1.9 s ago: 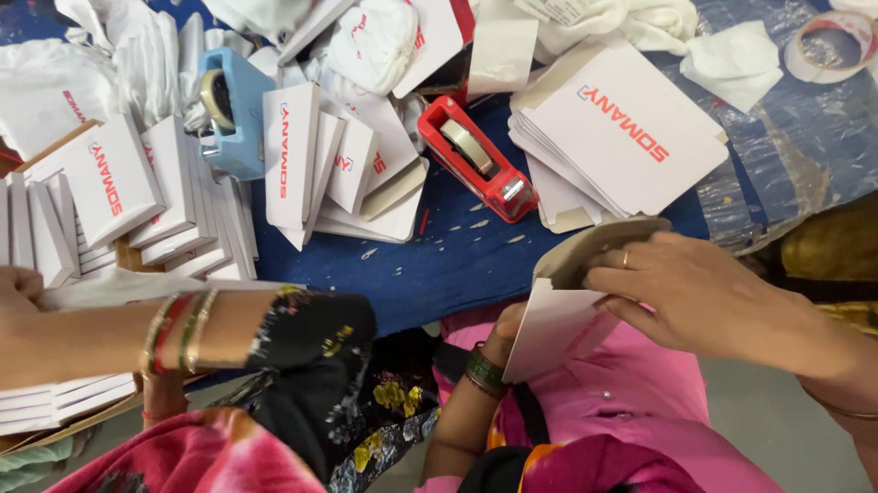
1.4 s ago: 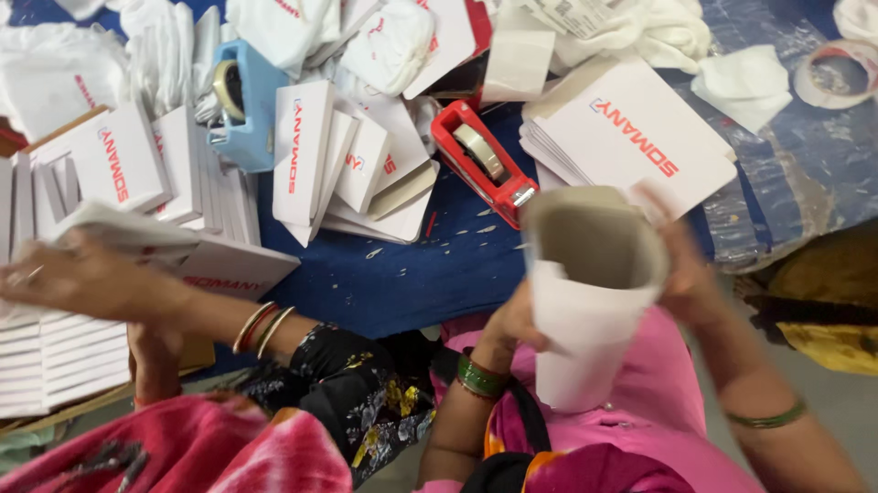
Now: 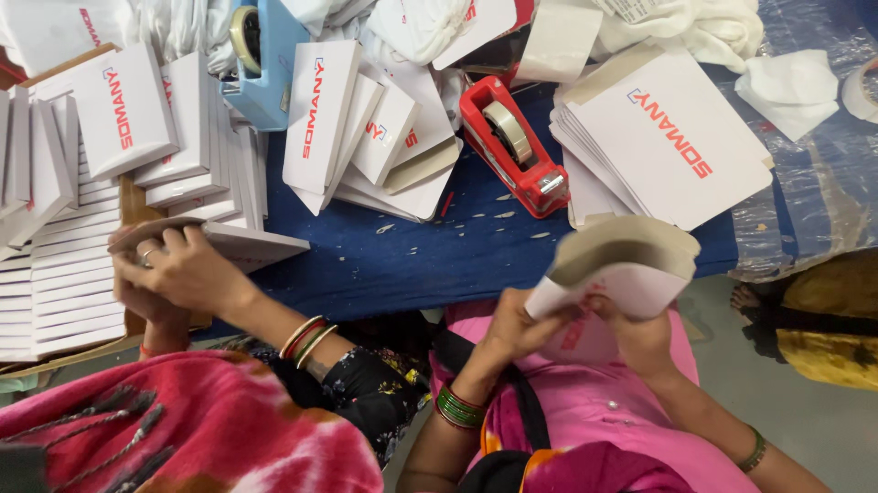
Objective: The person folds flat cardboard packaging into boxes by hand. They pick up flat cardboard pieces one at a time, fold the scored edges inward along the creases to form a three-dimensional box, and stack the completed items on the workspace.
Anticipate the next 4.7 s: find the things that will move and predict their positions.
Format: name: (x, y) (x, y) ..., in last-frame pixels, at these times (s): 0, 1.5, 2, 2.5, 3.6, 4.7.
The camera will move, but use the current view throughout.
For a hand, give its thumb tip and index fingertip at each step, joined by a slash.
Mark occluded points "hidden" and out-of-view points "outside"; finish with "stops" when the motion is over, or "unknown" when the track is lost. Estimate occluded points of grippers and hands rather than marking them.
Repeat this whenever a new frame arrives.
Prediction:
white SOMANY cardboard box: (610, 285) (591, 304) (596, 282) (598, 302) (614, 310) (633, 319)
left hand: (571, 315)/(577, 302) (538, 280)/(539, 255) (546, 300)/(522, 252) (552, 308)/(543, 262) (555, 281)/(566, 256) (590, 290)/(603, 280)
right hand: (592, 313)/(599, 288) (618, 294)/(635, 254) (619, 300)/(666, 235) (644, 305)/(681, 248) (691, 291)/(692, 273) (705, 306)/(695, 293)

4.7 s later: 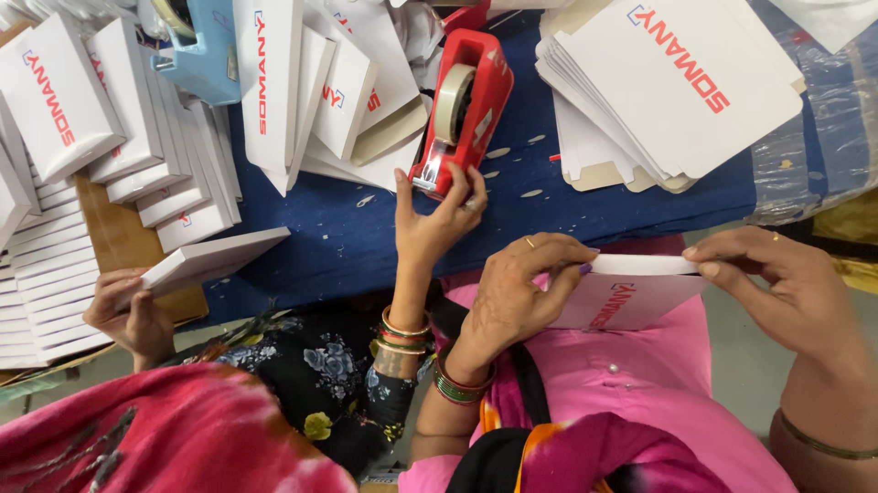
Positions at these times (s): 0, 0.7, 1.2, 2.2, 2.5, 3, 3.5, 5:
white SOMANY cardboard box: (628, 290) (638, 287) (578, 320) (519, 348) (539, 335) (403, 395) (449, 368) (510, 313)
red tape dispenser: (462, 112) (462, 112) (462, 112) (474, 106) (470, 110) (480, 120) stops
left hand: (578, 266)/(592, 254) (585, 300)/(594, 273) (555, 332)/(547, 323) (211, 272)/(212, 229) (246, 191)/(242, 166) (429, 281)/(408, 279) (495, 350)/(479, 364) (540, 319)/(540, 282)
right hand: (710, 268)/(699, 254) (714, 283)/(700, 269) (688, 298)/(686, 272) (534, 114)/(526, 116) (509, 123)/(523, 134) (554, 168)/(549, 177) (638, 284)/(630, 279) (577, 280)/(619, 196)

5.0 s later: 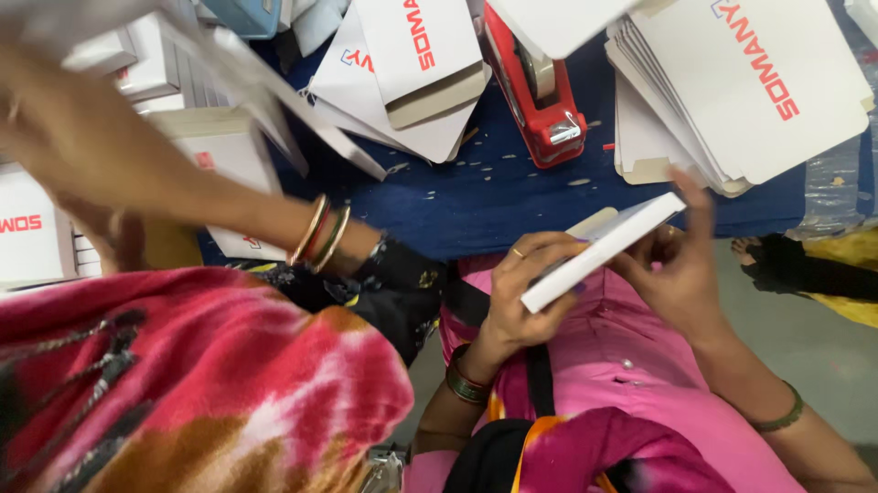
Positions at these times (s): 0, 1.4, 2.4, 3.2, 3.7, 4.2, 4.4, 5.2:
white SOMANY cardboard box: (601, 251) (356, 23) stops
white SOMANY cardboard box: (755, 68) (728, 100) (659, 267) (659, 246) (646, 227) (637, 209) (635, 211) (623, 241)
left hand: (572, 291)/(583, 251) (609, 283)/(603, 231) (574, 341)/(654, 264) (622, 278)/(657, 203) (611, 251)/(618, 206) (636, 288)/(590, 180) (631, 267)/(592, 182) (596, 278)/(595, 246)
right hand: (608, 259)/(665, 181) (722, 216)/(730, 156) (675, 316)/(649, 291) (744, 261)/(704, 185) (678, 245)/(695, 163) (656, 247)/(697, 167) (650, 255)/(690, 170) (628, 265)/(629, 226)

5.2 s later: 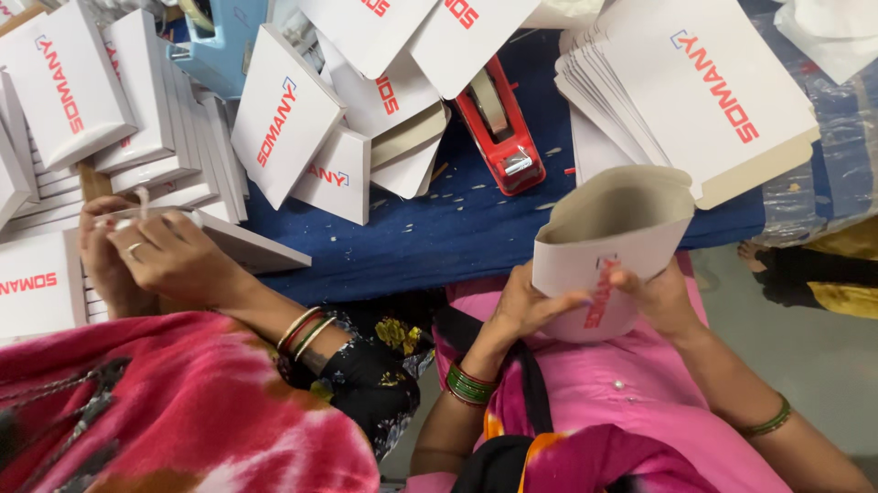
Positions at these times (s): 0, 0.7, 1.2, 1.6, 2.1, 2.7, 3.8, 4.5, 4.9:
white SOMANY cardboard box: (608, 256) (578, 244) (637, 251) (613, 279) (612, 289) (617, 304) (642, 311) (627, 303) (619, 308)
left hand: (582, 297)/(579, 265) (552, 267)/(555, 254) (556, 288)/(562, 264) (548, 263)/(540, 229) (558, 285)/(555, 268) (554, 290)/(561, 276) (589, 296)/(605, 279) (592, 300)/(594, 283) (588, 303)/(584, 287)
right hand: (613, 280)/(614, 239) (608, 279)/(609, 252) (637, 274)/(648, 241) (646, 278)/(677, 233) (675, 278)/(685, 260) (693, 282)/(690, 268) (713, 304)/(707, 292) (681, 308)/(686, 291) (672, 311)/(676, 292)

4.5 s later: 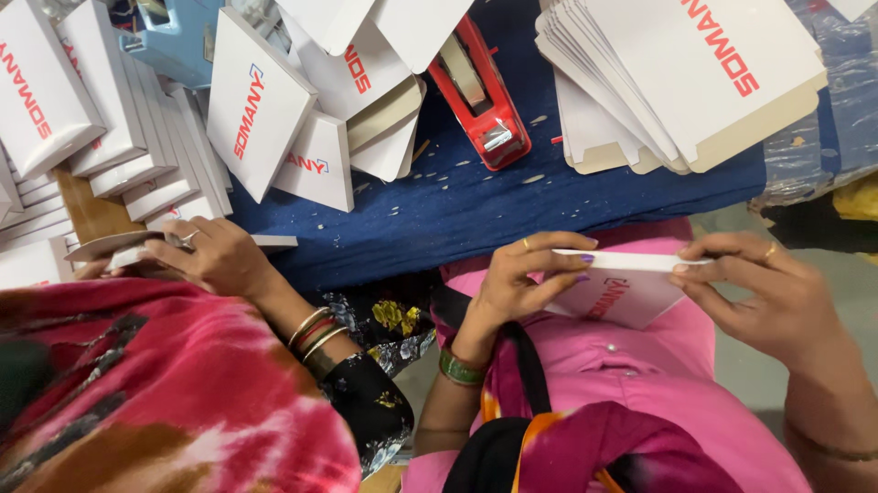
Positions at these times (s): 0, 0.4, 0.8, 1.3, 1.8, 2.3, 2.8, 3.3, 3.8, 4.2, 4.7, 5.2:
white SOMANY cardboard box: (620, 285) (613, 287) (504, 309) (510, 302) (533, 307) (544, 299) (552, 263) (594, 235) (583, 255) (569, 260) (555, 251) (496, 67)
left hand: (583, 283)/(585, 266) (581, 287)/(574, 270) (484, 357)/(448, 372) (473, 348)/(443, 364) (496, 349)/(462, 364) (508, 340)/(478, 352) (516, 308)/(480, 331) (565, 290)/(551, 308) (555, 301)/(537, 290) (538, 310)/(530, 288) (517, 297)/(520, 256) (457, 272)/(432, 236)
right hand: (678, 287)/(682, 269) (669, 291)/(673, 271) (531, 192)/(577, 115) (555, 105)/(569, 40) (538, 70)/(553, 82) (591, 118)/(588, 133) (635, 319)/(632, 313) (602, 276)/(599, 246) (585, 281)/(657, 165) (566, 285)/(635, 165) (577, 253)/(591, 201) (519, 50)/(538, 6)

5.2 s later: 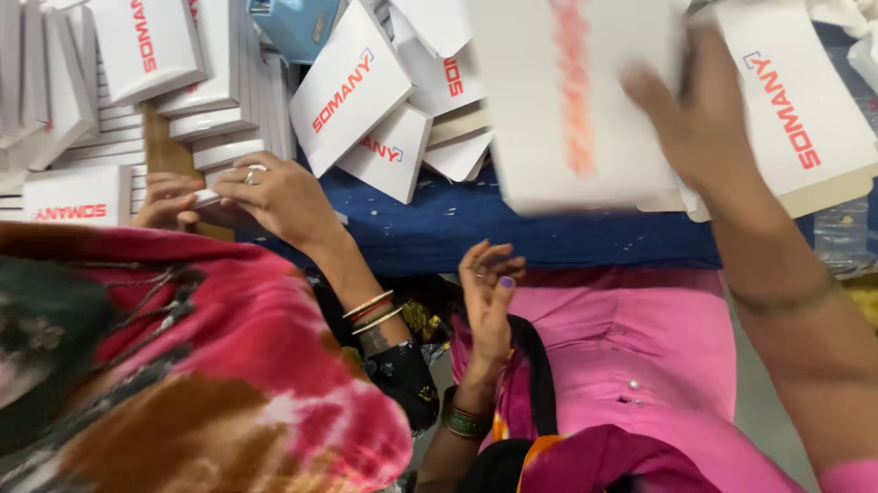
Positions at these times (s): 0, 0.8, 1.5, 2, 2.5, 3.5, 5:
white SOMANY cardboard box: (576, 96) (398, 19) stops
white SOMANY cardboard box: (789, 110) (781, 120) (795, 264) (720, 318) (719, 334) (693, 231) (667, 262)
left hand: (506, 277)/(485, 241) (606, 298)/(610, 271) (647, 310)/(679, 278) (629, 382)/(707, 287) (597, 376)/(733, 300) (636, 268)/(618, 200) (622, 279)/(625, 260)
right hand: (629, 78)/(647, 45) (788, 235)/(790, 204) (777, 298)/(842, 261) (733, 368)/(711, 339) (748, 381)/(715, 358) (741, 263)/(737, 191) (686, 289)/(669, 243)

